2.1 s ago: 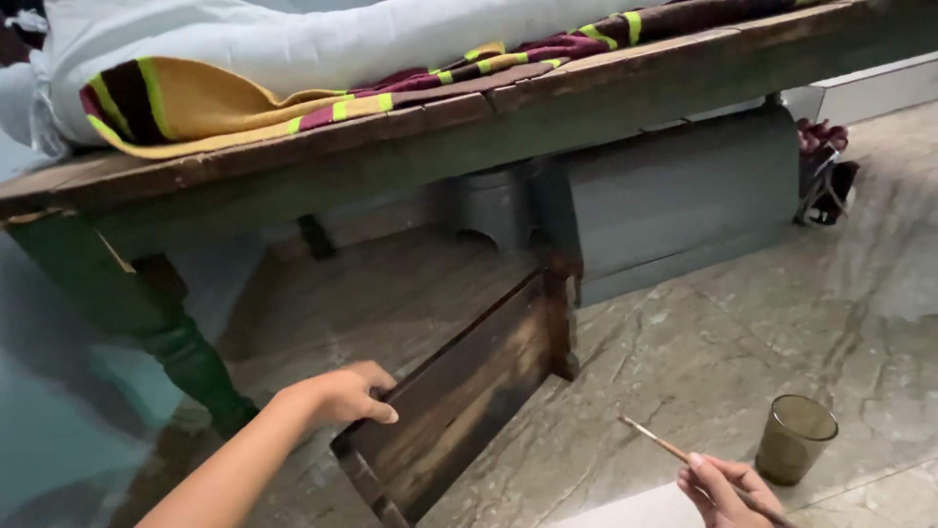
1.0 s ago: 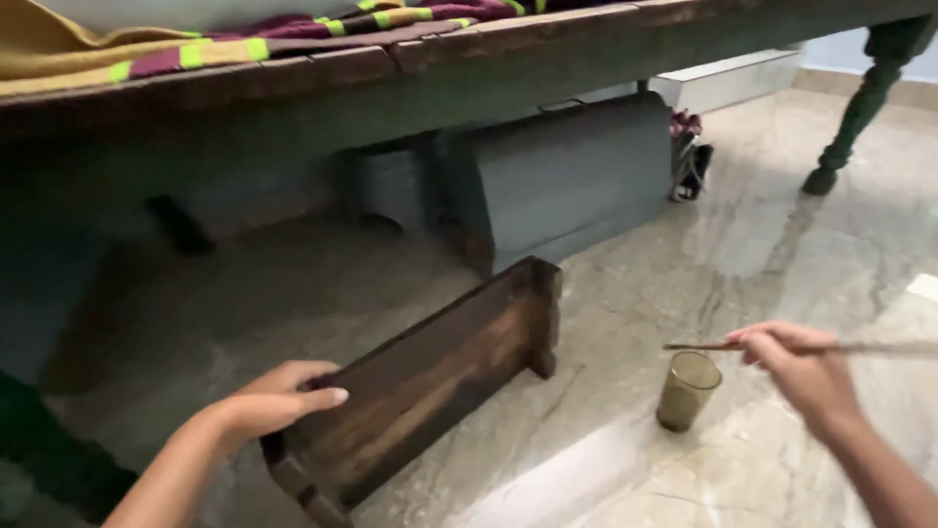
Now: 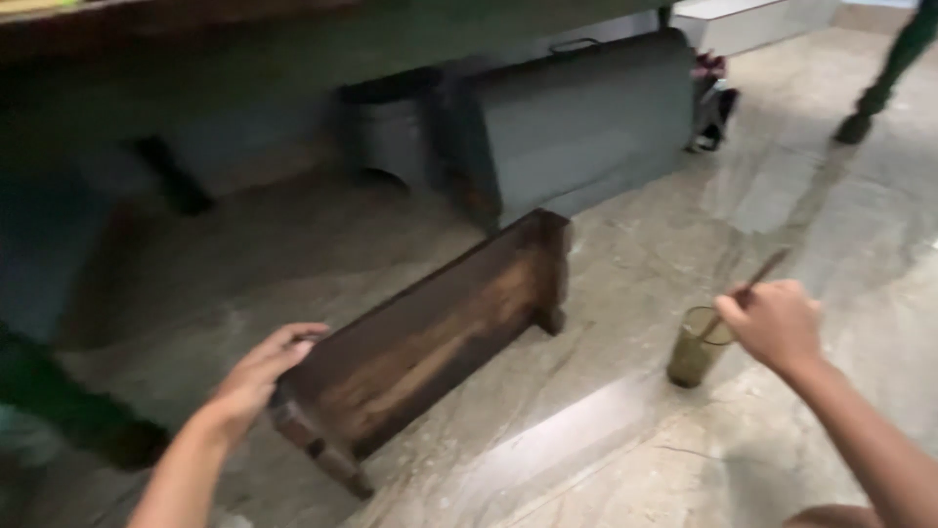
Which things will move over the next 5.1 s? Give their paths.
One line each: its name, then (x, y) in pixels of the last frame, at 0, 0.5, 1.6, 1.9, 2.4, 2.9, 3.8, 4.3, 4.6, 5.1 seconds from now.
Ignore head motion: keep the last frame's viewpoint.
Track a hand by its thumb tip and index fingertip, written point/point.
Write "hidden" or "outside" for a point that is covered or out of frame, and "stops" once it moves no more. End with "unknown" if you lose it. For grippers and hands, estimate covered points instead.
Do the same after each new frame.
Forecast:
dark wooden low stool: (428, 340) (431, 333) (442, 324) (441, 324) (438, 326) (439, 325) (440, 324) (439, 325) (439, 324) (430, 332)
long thin paintbrush: (740, 296) (649, 329) (415, 462) (477, 422) (442, 438) (433, 478) (496, 443) (432, 479) (514, 384) (690, 295)
right hand: (719, 300)/(727, 302) (673, 335)/(657, 335) (384, 425)/(379, 399) (430, 386)/(428, 363) (402, 415)/(394, 393) (388, 435)/(378, 413) (435, 394)/(430, 382) (387, 439)/(379, 420) (472, 358)/(470, 341) (672, 297)/(674, 285)

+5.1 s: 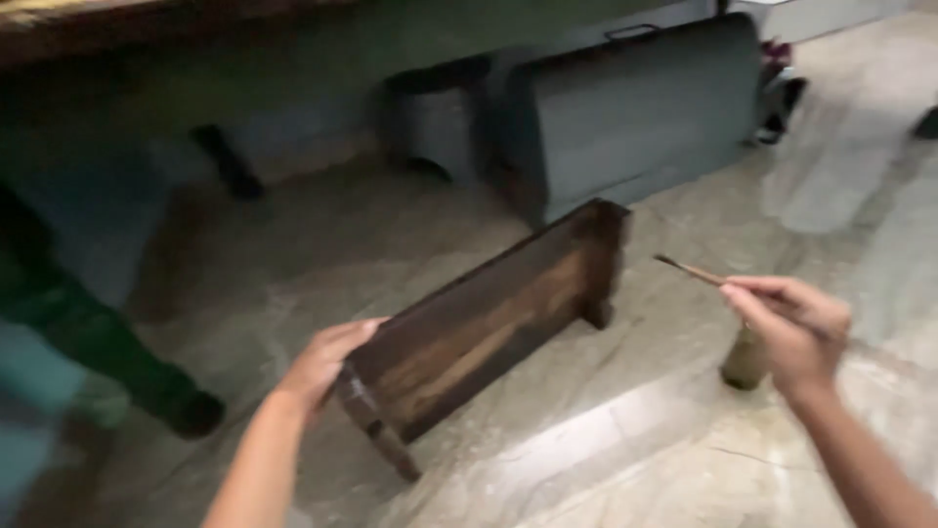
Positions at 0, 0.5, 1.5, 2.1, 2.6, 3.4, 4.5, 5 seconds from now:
long thin paintbrush: (750, 293) (790, 300) (844, 311) (586, 348) (600, 356) (540, 386) (594, 339) (578, 378)
right hand: (731, 295)/(733, 283) (774, 315)/(780, 310) (838, 307)/(829, 309) (544, 329)/(550, 322) (553, 332)/(552, 328) (490, 359)/(488, 347) (558, 306)/(557, 306) (514, 334)/(511, 330)

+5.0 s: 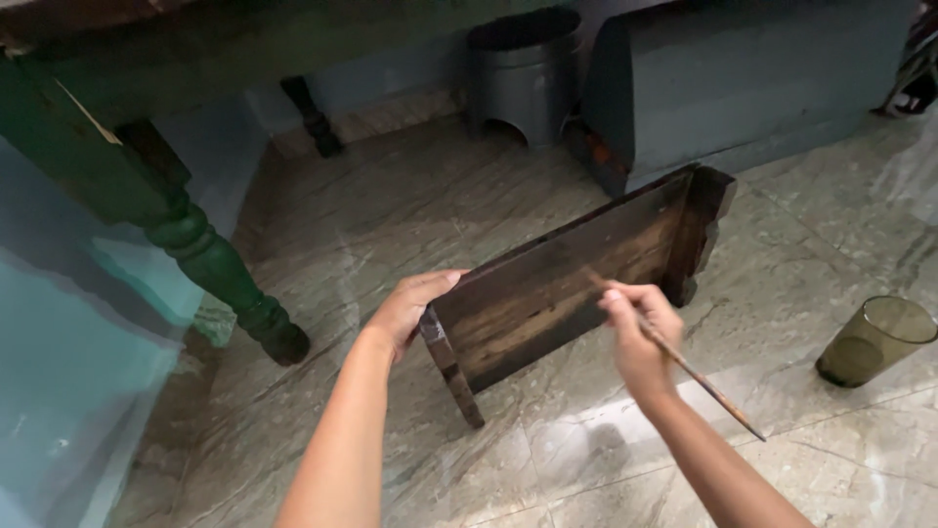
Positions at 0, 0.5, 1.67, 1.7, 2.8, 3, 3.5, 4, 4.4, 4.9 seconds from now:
dark wooden low stool: (572, 280) (574, 275) (579, 279) (578, 279) (580, 275) (583, 275) (584, 273) (599, 273) (596, 269) (588, 264)
long thin paintbrush: (668, 349) (572, 404) (538, 412) (541, 421) (556, 442) (547, 429) (580, 358) (624, 378) (617, 276) (610, 274)
left hand: (455, 277)/(471, 276) (455, 274)/(474, 275) (453, 276)/(471, 276) (453, 276)/(471, 276) (455, 275)/(475, 277) (458, 275)/(477, 276) (459, 275)/(477, 276) (473, 283)/(483, 278) (475, 287)/(474, 274) (477, 348)/(423, 297)
right hand: (603, 299)/(599, 295) (514, 360)/(518, 356) (491, 381)/(496, 376) (493, 386)/(497, 380) (511, 416)/(512, 409) (514, 416)/(518, 412) (513, 341)/(512, 339) (561, 338)/(557, 336) (574, 268)/(592, 237) (570, 262)/(586, 236)

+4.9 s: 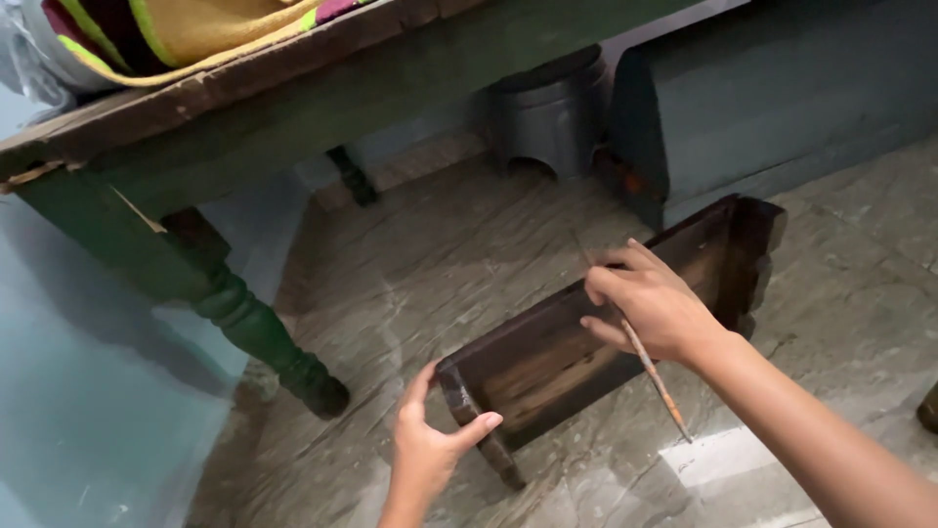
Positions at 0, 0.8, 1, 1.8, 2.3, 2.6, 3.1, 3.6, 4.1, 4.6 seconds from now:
dark wooden low stool: (607, 326) (644, 352) (648, 351) (644, 349) stops
long thin paintbrush: (632, 337) (667, 463) (602, 448) (590, 420) (592, 427) (586, 436) (594, 432) (596, 427) (587, 409) (577, 401)
left hand: (493, 419)/(437, 363) (459, 430)/(428, 357) (457, 431)/(428, 359) (452, 426)/(429, 356) (445, 423)/(429, 356) stops
right hand: (587, 324)/(601, 297) (607, 406)/(586, 397) (540, 425)/(534, 412) (531, 409)/(522, 398) (544, 416)/(534, 410) (541, 420)/(531, 417) (544, 417)/(537, 415) (547, 413)/(538, 412) (545, 401)/(535, 396) (529, 389)/(522, 380)

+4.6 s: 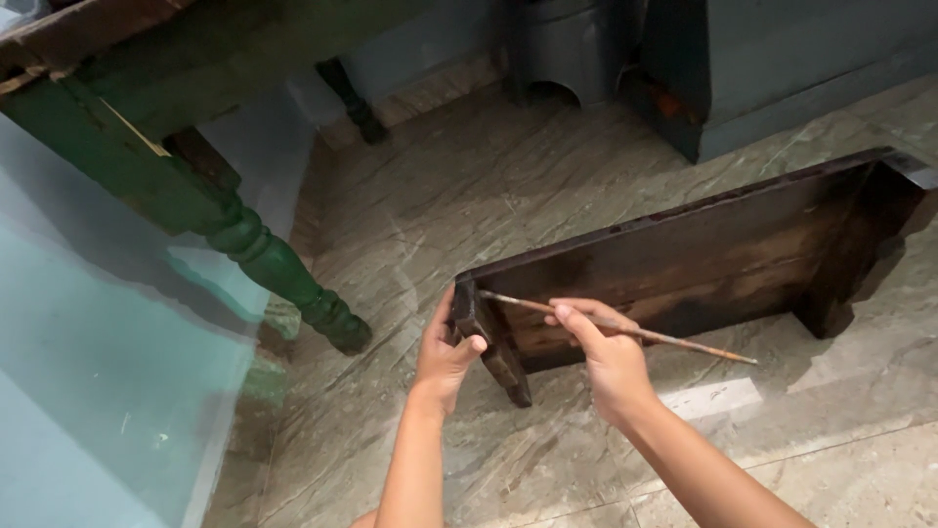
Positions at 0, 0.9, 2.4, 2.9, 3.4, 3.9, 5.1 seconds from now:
long thin paintbrush: (616, 326) (620, 347) (621, 352) (630, 361) (641, 366) (636, 365) (643, 369)
right hand: (566, 316)/(556, 307) (575, 333)/(564, 326) (575, 339)/(564, 335) (583, 347)/(571, 346) (586, 357)/(573, 357) (587, 356)/(573, 356) (576, 356)/(569, 346)

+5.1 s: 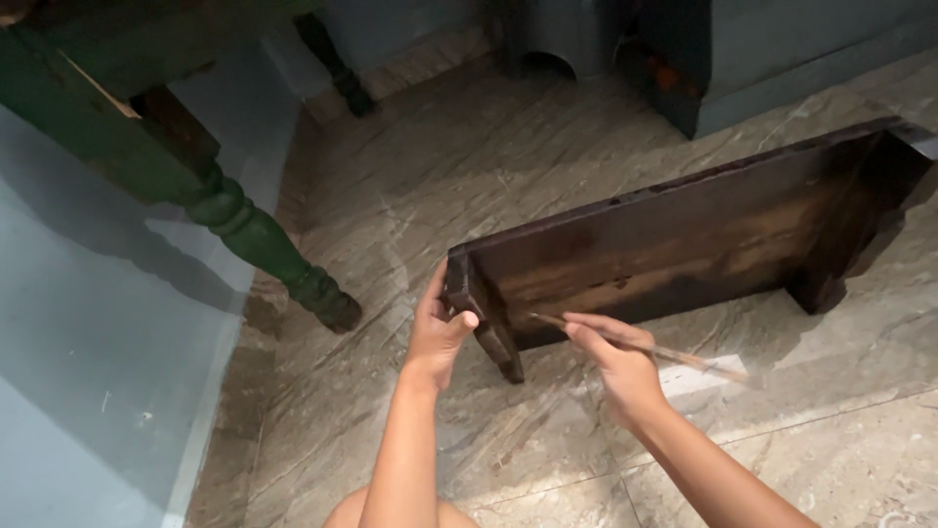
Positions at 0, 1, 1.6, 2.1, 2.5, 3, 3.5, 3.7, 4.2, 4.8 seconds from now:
dark wooden low stool: (682, 239) (681, 240) (679, 239) (678, 236) (673, 243) (626, 257) (621, 251) (622, 251) (627, 245) (659, 245)
long thin paintbrush: (639, 346) (632, 356) (650, 347) (647, 345) (825, 345) outside outside outside outside (924, 336)
left hand: (476, 320)/(453, 256) (476, 319)/(453, 257) (475, 319)/(451, 257) (476, 317)/(452, 257) (482, 319)/(456, 261) (466, 309)/(447, 261) (460, 309)/(442, 261) (465, 306)/(443, 264) (466, 306)/(450, 259) (478, 316)/(454, 260)
right hand: (572, 333)/(565, 323) (566, 342)/(557, 331) (579, 330)/(572, 320) (579, 336)/(568, 326) (731, 334)/(723, 321) outside outside outside outside (923, 331)/(908, 328)

